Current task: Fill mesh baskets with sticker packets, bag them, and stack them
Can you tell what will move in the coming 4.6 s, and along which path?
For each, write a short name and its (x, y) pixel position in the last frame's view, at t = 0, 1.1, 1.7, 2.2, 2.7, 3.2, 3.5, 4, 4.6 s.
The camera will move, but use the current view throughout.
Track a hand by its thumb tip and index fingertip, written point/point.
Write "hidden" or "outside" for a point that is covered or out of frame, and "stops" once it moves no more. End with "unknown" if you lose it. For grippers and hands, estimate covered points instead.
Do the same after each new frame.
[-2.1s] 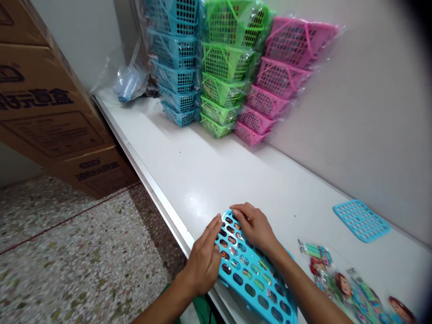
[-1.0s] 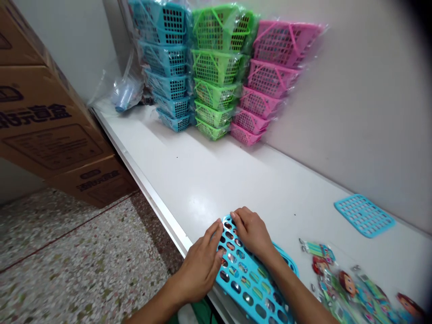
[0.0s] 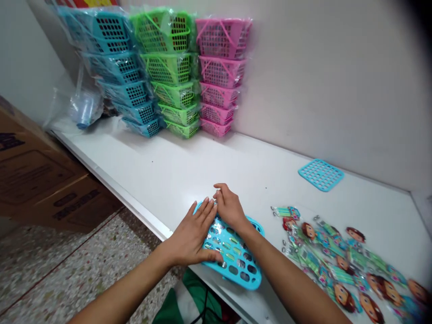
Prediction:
left hand: (220, 258)/(220, 209) (222, 256)/(223, 213) (222, 240)/(221, 207) (217, 205)/(220, 205) (212, 199)/(213, 205) (209, 206)/(208, 214) (209, 206)/(209, 213) (205, 275)/(220, 239) (203, 270)/(217, 262)
right hand: (219, 191)/(214, 186) (240, 215)/(241, 210) (238, 212)/(235, 215) (237, 211)/(236, 212) (237, 211)/(234, 214) (247, 210)/(243, 204) (253, 227)/(251, 213) (253, 230)/(253, 213) (236, 285)/(237, 231)

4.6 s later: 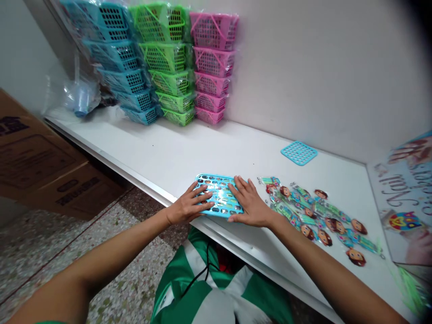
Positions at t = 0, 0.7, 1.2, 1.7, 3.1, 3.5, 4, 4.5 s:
blue mesh basket with lid: (219, 195) (220, 194) (221, 195) (229, 203) (228, 186) (227, 186) (226, 185) (234, 199)
left hand: (203, 214)/(214, 206) (211, 208)/(214, 195) (203, 201)/(202, 183) (211, 194)/(208, 196) (211, 174)/(216, 175) (223, 173)/(221, 176) (213, 171)/(216, 167) (227, 191)/(226, 175)
right hand: (228, 220)/(228, 185) (227, 217)/(223, 190) (234, 199)/(243, 179) (248, 204)/(254, 186) (248, 187)/(246, 189) (246, 185)/(243, 188) (245, 181)/(242, 180) (239, 182)/(237, 174)

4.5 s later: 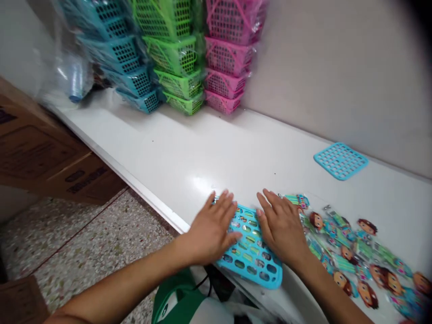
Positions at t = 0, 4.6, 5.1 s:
large clear bag of packing supplies: (73, 76) (139, 158) (132, 165)
left hand: (239, 232)/(238, 203) (177, 166)/(174, 161) (163, 155)/(161, 152)

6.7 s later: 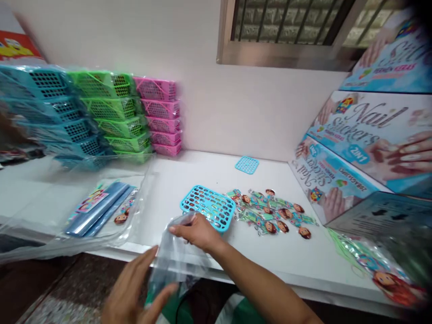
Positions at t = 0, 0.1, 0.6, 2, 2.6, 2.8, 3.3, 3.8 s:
clear plastic bag: (175, 261) (177, 261) (68, 223) (177, 205) (172, 215) (174, 216) (184, 208) (172, 206)
clear plastic bag: hidden hidden (208, 126) (217, 178) stops
left hand: (163, 287)/(158, 257) (161, 267)/(159, 247) (83, 215)/(82, 212) (171, 186)/(169, 186) (179, 198)/(176, 205) (174, 200)/(169, 208) (167, 202)/(167, 208) (151, 199)/(153, 197)
right hand: (170, 229)/(179, 237) (171, 224)/(181, 234) (228, 145)/(228, 143) (187, 189)/(189, 191) (185, 207)/(187, 211) (193, 200)/(191, 207) (199, 195)/(200, 199) (198, 213)/(196, 209)

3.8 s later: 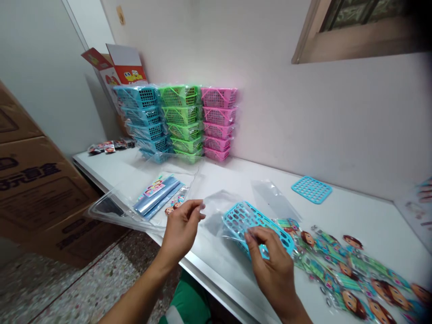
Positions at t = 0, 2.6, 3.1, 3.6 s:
blue mesh basket with lid: (257, 232) hidden hidden (249, 269)
clear plastic bag: (221, 221) (205, 225) (223, 225) (214, 229)
left hand: (203, 207)/(203, 203) (220, 218)/(220, 214) (242, 230)/(238, 232) (240, 229)/(236, 238)

